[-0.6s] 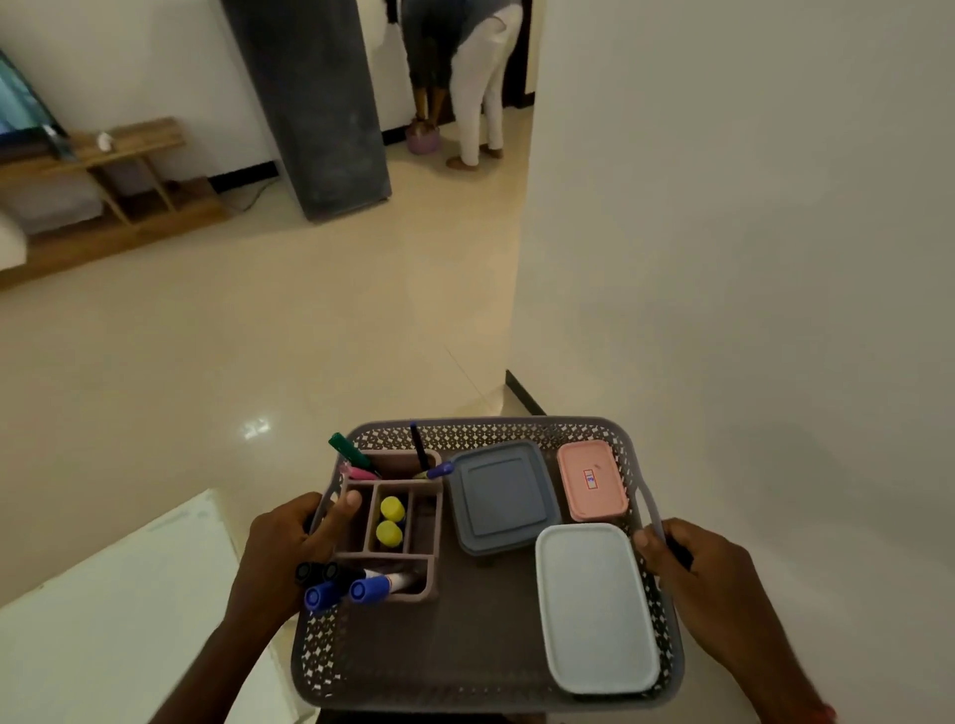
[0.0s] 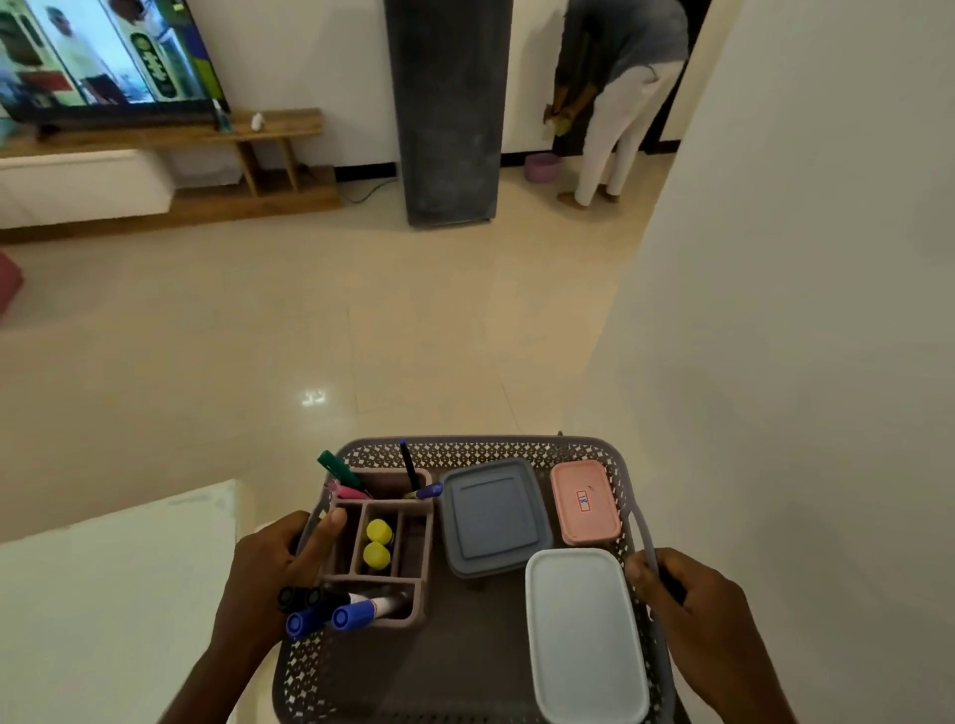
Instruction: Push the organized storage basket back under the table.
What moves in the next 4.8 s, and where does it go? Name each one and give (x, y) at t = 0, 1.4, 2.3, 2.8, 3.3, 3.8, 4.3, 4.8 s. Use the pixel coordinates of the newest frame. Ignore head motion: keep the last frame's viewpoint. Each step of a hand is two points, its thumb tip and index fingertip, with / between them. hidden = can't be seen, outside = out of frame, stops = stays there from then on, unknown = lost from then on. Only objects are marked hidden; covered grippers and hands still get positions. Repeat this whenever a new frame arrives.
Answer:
grey plastic storage basket with pen holder and lidded boxes: (477, 588) (469, 286) (387, 212) (346, 175) (271, 165) (201, 152) (142, 141) (61, 142)
left hand: (334, 517)/(317, 560) (371, 297)/(370, 331) (310, 227)/(313, 252) (283, 191)/(296, 214) (211, 179)/(229, 209) (146, 165)/(168, 191) (98, 173)/(130, 181) (34, 180)/(70, 188)
right hand: (628, 561)/(629, 586) (534, 241)/(535, 251) (432, 178)/(435, 185) (374, 144)/(378, 150) (292, 132)/(300, 138) (218, 122)/(232, 128) (138, 111)/(152, 115) (33, 110)/(52, 111)

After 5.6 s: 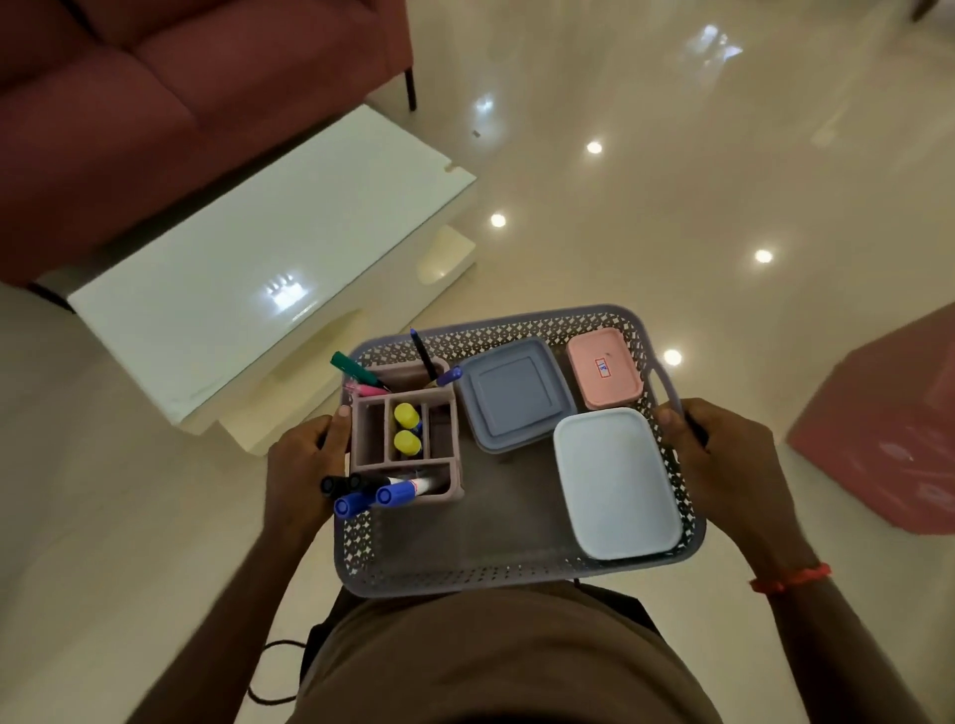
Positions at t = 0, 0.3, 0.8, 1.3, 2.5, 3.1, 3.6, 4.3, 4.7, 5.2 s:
grey plastic storage basket with pen holder and lidded boxes: (515, 452) (521, 425) (428, 397) (336, 368) (276, 346) (316, 390) (326, 399) (308, 382) (300, 374) (310, 383)
left hand: (341, 408)/(341, 458) (339, 417)/(354, 464) (238, 421)/(285, 464) (170, 416)/(207, 461) (176, 386)/(210, 388) (258, 420)/(266, 417) (265, 430)/(284, 425) (247, 421)/(267, 420) (247, 412)/(266, 413) (360, 478)/(367, 477)
right hand: (667, 412)/(659, 432) (655, 355)/(651, 378) (543, 319)/(528, 322) (455, 296)/(426, 286) (362, 306)/(338, 295) (377, 364)/(364, 359) (379, 379)/(369, 374) (355, 371)/(358, 361) (350, 367)/(354, 364) (337, 351)/(339, 346)

